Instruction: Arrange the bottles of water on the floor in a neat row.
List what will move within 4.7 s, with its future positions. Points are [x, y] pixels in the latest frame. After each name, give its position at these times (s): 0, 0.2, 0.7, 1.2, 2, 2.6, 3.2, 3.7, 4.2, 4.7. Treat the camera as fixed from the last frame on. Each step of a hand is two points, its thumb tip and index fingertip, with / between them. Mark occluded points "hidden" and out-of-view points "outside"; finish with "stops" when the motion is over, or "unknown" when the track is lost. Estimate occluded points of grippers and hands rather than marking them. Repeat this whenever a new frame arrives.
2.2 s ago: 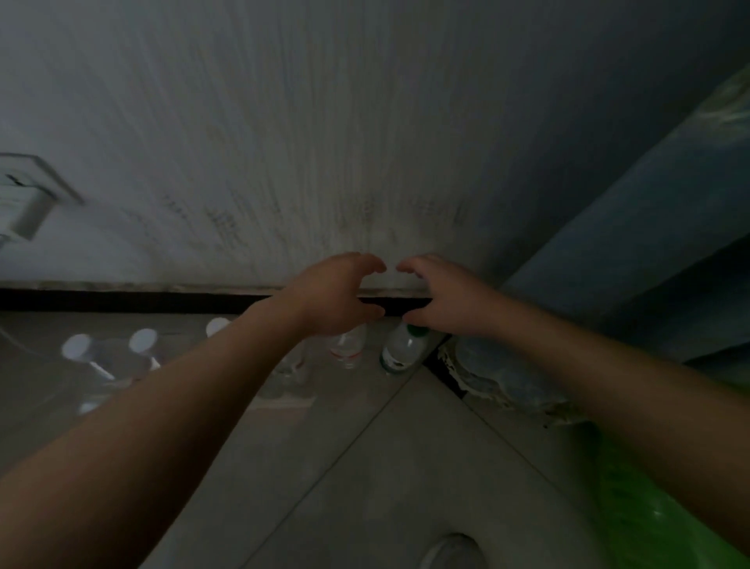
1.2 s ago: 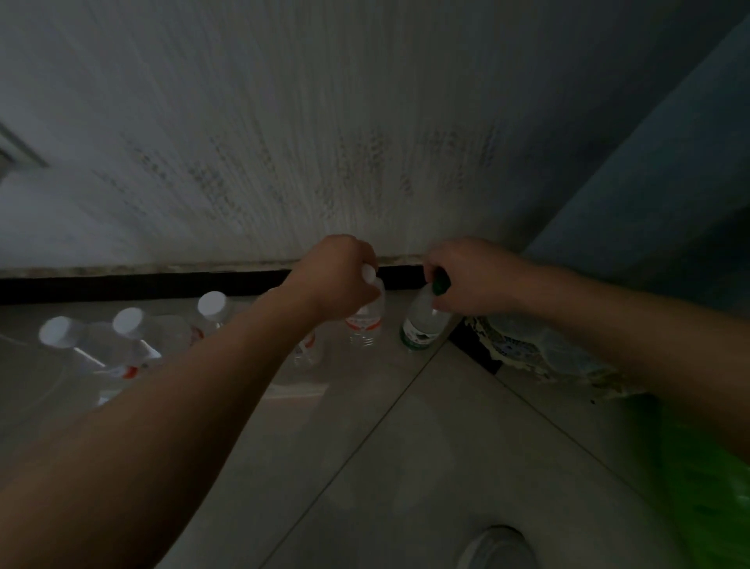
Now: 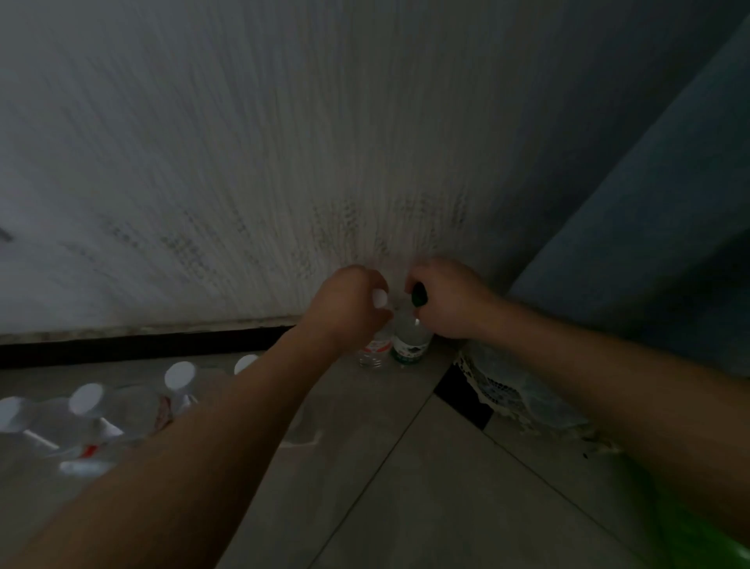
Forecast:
green-capped water bottle: [412, 332] [413, 332] [417, 331] [417, 332] [396, 356] stops
white-capped red-label water bottle: [376, 338] [376, 336] [380, 336] [380, 337] [358, 360] stops
white-capped red-label water bottle: [279, 405] [279, 405] [279, 405] [279, 405] [279, 405] [272, 400] [268, 396] [281, 374] [319, 354] [329, 351]
white-capped red-label water bottle: [205, 388] [205, 388] [205, 388] [205, 388] [205, 388] [191, 403] [198, 409] [199, 389] [237, 372] [255, 371]
left hand: [389, 306]/[380, 291] [390, 307]/[380, 295] [384, 315]/[381, 298] [388, 324]/[383, 294] [308, 332]/[298, 286] [203, 388]/[200, 352] [209, 393]/[221, 368] [203, 373]/[217, 351] [233, 347]/[262, 337] [242, 343]/[280, 341]
right hand: [412, 311]/[408, 288] [416, 309]/[409, 287] [419, 310]/[413, 283] [418, 313]/[410, 287] [316, 318]/[303, 277] [244, 386]/[221, 363] [236, 372]/[227, 374] [258, 358]/[252, 350] [294, 333]/[299, 321] [304, 336]/[320, 321]

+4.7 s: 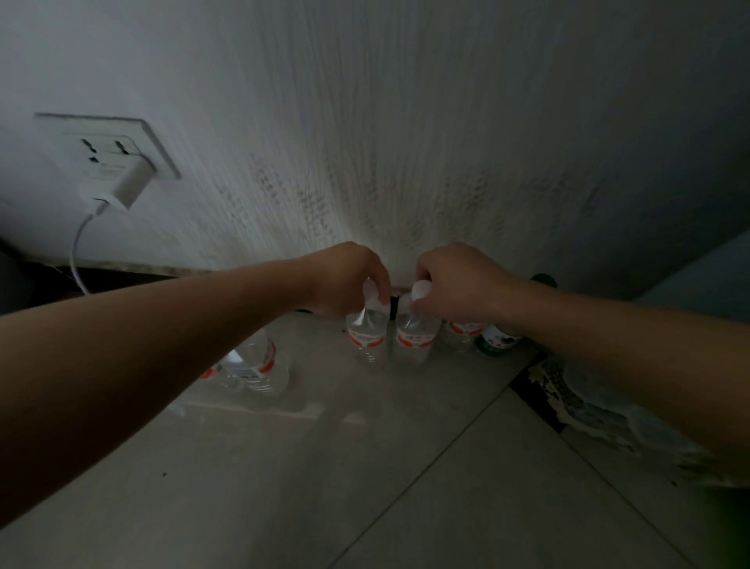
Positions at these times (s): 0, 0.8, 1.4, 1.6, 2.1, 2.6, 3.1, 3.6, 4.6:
white-capped red-label water bottle: [416, 325] [419, 331] [419, 330] [420, 330] [419, 330] [419, 330] [422, 319] [428, 315] [430, 312]
white-capped red-label water bottle: [368, 325] [376, 338] [377, 334] [377, 332] [371, 335] [371, 334] [371, 312] [387, 309] [391, 309]
left hand: [354, 299]/[387, 303] [403, 301]/[380, 294] [385, 300]/[379, 293] [383, 305]/[386, 292] [387, 315]/[379, 291] [384, 303]/[366, 295] [369, 284]/[377, 264] [388, 281]/[400, 260] [391, 287]/[407, 266]
right hand: [410, 302]/[425, 290] [417, 306]/[420, 290] [420, 305]/[425, 296] [422, 303]/[427, 297] [419, 305]/[422, 295] [420, 305]/[422, 296] [421, 295]/[425, 283] [428, 290]/[431, 276] [430, 282]/[435, 273]

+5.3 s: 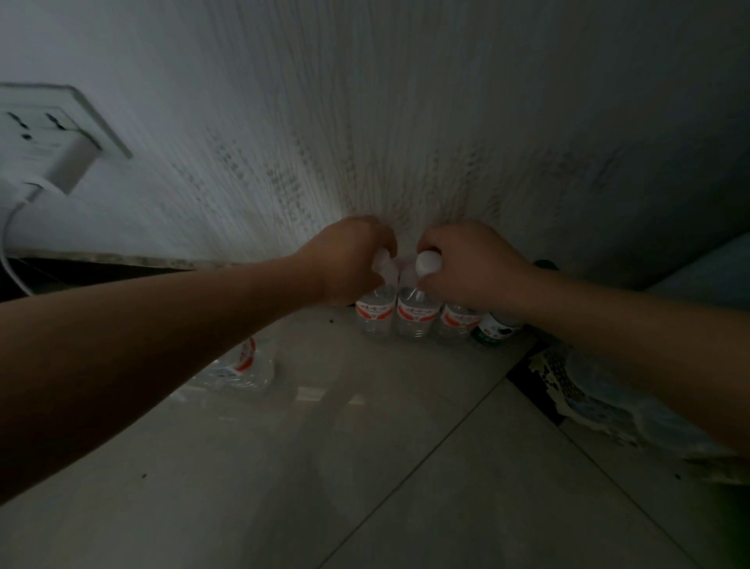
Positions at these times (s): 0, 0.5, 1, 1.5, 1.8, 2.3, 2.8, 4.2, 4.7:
white-capped red-label water bottle: [240, 361] [240, 361] [240, 361] [240, 361] [240, 361] [222, 356] [233, 345] [305, 316] [305, 317]
white-capped red-label water bottle: [176, 361] [176, 361] [176, 361] [176, 361] [176, 361] [168, 352] [176, 349] [255, 317] [257, 317]
left hand: [380, 278]/[388, 252] [378, 276]/[388, 248] [357, 275]/[363, 232] [212, 284]/[205, 242] [133, 311]/[127, 274] [139, 335]/[144, 305] [150, 335]/[155, 317] [255, 289]/[256, 268] [255, 288]/[260, 263]
right hand: [420, 273]/[422, 262] [419, 278]/[420, 260] [387, 267]/[396, 227] [265, 310]/[257, 248] [201, 334]/[178, 283] [191, 333]/[155, 329] [210, 319]/[184, 318] [279, 293]/[286, 277] [288, 290]/[291, 277]

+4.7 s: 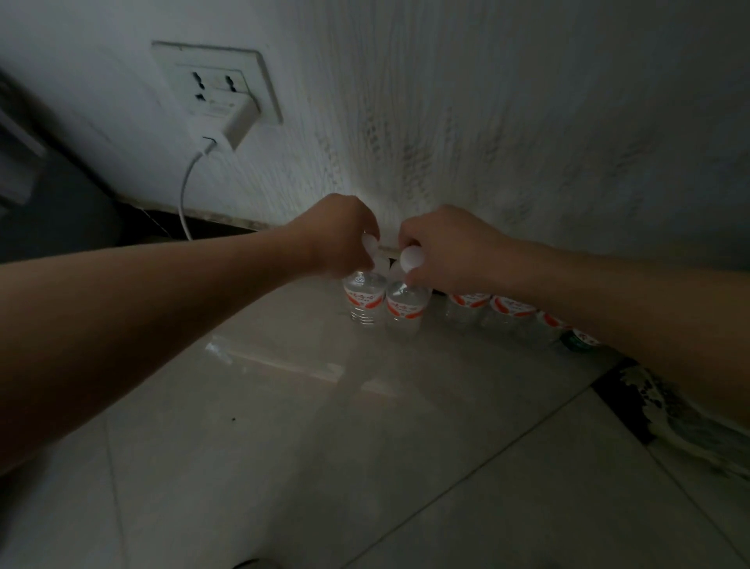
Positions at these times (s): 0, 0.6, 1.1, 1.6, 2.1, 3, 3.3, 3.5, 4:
white-capped red-label water bottle: [408, 294] [427, 284] [430, 280] [432, 277] [430, 278] [430, 276] [435, 285] [435, 285] hidden
white-capped red-label water bottle: [366, 287] [383, 277] [390, 271] [390, 270] [390, 270] [389, 269] [399, 285] [399, 285] hidden
left hand: [371, 260]/[375, 237] [388, 249]/[392, 228] [398, 241]/[401, 221] [401, 241]/[401, 219] [397, 246]/[401, 217] [403, 249]/[404, 212] [437, 241]/[431, 193] [464, 250]/[454, 202] [493, 245]/[485, 212]
right hand: [405, 265]/[406, 254] [424, 260]/[424, 236] [429, 254]/[433, 234] [433, 248]/[435, 234] [434, 249]/[430, 225] [424, 255]/[425, 212] [437, 256]/[443, 206] [459, 251]/[471, 205] [534, 255]/[541, 229]

